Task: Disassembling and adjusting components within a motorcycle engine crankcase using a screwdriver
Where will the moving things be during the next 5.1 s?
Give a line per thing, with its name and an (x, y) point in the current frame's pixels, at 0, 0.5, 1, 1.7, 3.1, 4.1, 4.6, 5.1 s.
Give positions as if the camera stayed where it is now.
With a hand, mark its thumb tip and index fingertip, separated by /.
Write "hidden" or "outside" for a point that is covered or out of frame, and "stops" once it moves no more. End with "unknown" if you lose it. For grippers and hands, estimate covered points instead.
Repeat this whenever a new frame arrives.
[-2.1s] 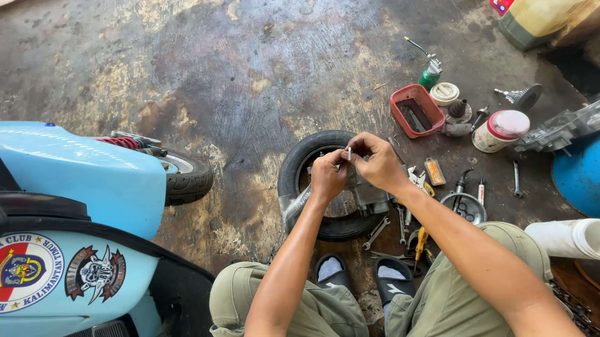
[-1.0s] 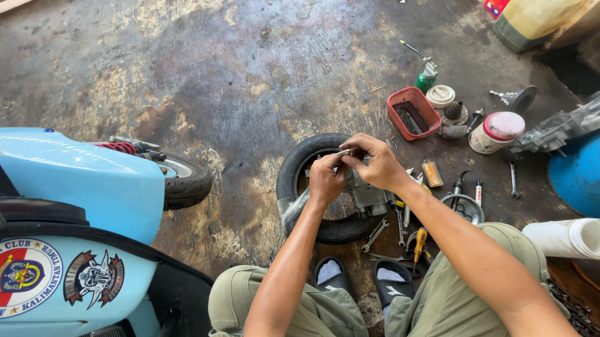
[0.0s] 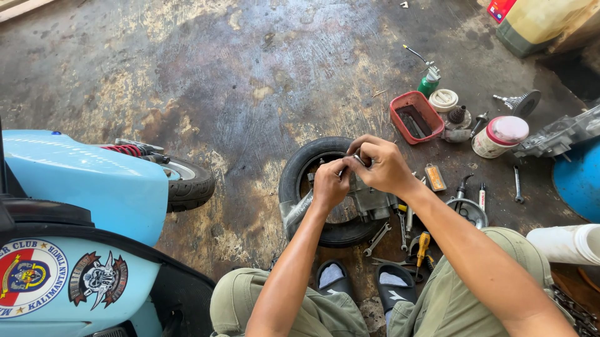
small silver metal hex key: (358, 160) (353, 159) (356, 150) (354, 154) (354, 156) (349, 161) (346, 164) (350, 158)
right hand: (344, 160)/(369, 169) (348, 167)/(354, 161) (347, 151)/(344, 137) (346, 150)/(361, 157) (349, 153)/(360, 151) (349, 155)/(354, 157) (343, 171)/(342, 155) (358, 156)/(349, 154)

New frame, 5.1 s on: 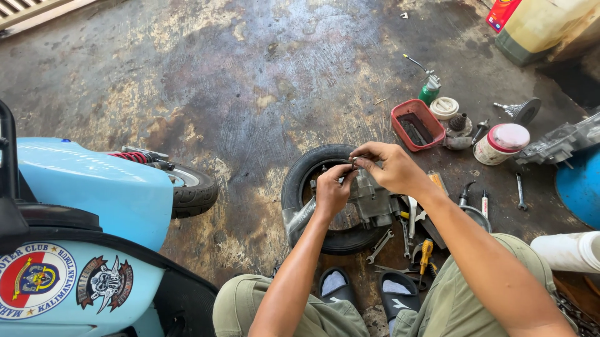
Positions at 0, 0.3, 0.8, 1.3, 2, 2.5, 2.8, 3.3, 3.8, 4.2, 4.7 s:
small silver metal hex key: (353, 162) (356, 163) (359, 149) (356, 155) (358, 160) (358, 154) (358, 157) (358, 161) (349, 163) (355, 151) (346, 155)
right hand: (361, 160)/(353, 158) (355, 167)/(350, 161) (348, 151)/(346, 142) (351, 163)/(345, 146) (352, 165)/(364, 157) (350, 159)/(364, 161) (358, 167)/(351, 165) (350, 168)/(354, 164) (348, 168)/(353, 160) (348, 163)/(352, 164) (347, 166)/(353, 166)

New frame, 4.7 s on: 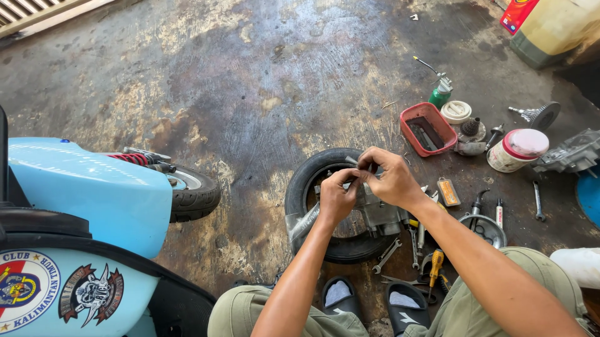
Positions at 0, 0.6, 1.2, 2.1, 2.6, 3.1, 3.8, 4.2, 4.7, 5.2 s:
small silver metal hex key: (352, 161) (365, 160) (351, 165) (353, 164) (361, 165) (356, 167) (357, 153) (352, 162) (366, 164) (365, 164)

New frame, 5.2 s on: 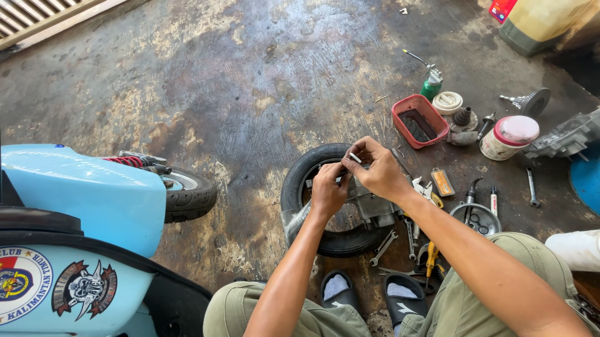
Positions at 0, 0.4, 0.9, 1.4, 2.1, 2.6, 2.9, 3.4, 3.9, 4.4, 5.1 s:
small silver metal hex key: (355, 158) (355, 159) (343, 157) (356, 155) (355, 151) (352, 151) (355, 157) (341, 159) (344, 157) (345, 154) (340, 155)
left hand: (349, 175)/(350, 165) (349, 174)/(351, 166) (350, 174)/(349, 167) (349, 173)/(350, 165) (349, 173)/(349, 164) (348, 173)/(348, 168) (349, 173)/(349, 169) (349, 173)/(348, 165) (334, 169)/(342, 151) (347, 167)/(352, 162) (346, 165)/(349, 164)
right hand: (348, 162)/(351, 156) (346, 163)/(351, 160) (345, 161)/(346, 161) (346, 162)/(346, 159) (344, 163)/(351, 161) (343, 163)/(340, 161) (343, 164)/(345, 159) (345, 161)/(343, 161) (346, 162)/(345, 160) (345, 164)/(339, 152) (345, 164)/(345, 163)

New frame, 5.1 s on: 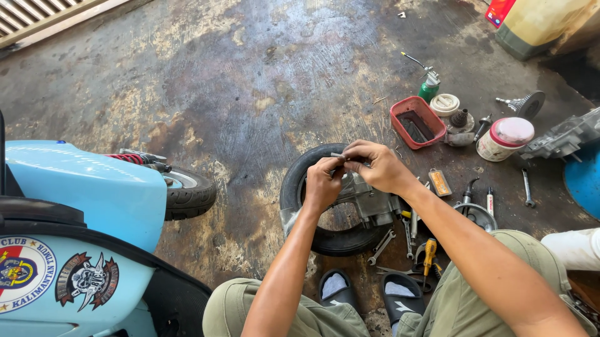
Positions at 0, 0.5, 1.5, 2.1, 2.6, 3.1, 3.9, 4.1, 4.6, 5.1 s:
small silver metal hex key: (338, 155) (352, 160) (344, 162) (351, 146) (352, 157) (349, 157) (361, 144) (353, 150) (347, 156) (348, 146)
right hand: (344, 164)/(344, 162) (346, 162)/(340, 142) (346, 160)/(338, 148) (347, 145)/(337, 139) (339, 160)/(365, 164) (338, 163)/(348, 157) (345, 152)/(355, 146) (345, 153)/(364, 157) (353, 158)/(342, 152) (335, 151)/(354, 158)

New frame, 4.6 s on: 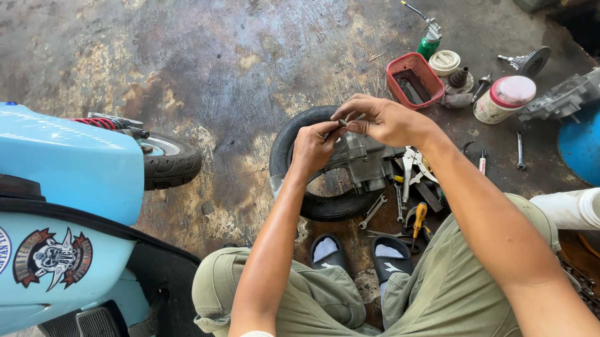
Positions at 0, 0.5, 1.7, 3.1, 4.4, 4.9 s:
small silver metal hex key: (342, 123) (343, 111) (347, 112) (414, 92) hidden hidden
grey aluminium engine crankcase half: (353, 162) (353, 162) (353, 162) (357, 161) (347, 160) (348, 133)
left hand: (340, 130)/(343, 127) (338, 131)/(347, 125) (340, 132)/(345, 125) (339, 170)/(331, 137) (312, 135)/(329, 123) (294, 132)/(306, 131)
right hand: (349, 124)/(337, 117) (329, 116)/(349, 124) (340, 122)/(348, 109) (413, 95)/(398, 89) (379, 161)/(377, 160) (392, 149)/(393, 150)

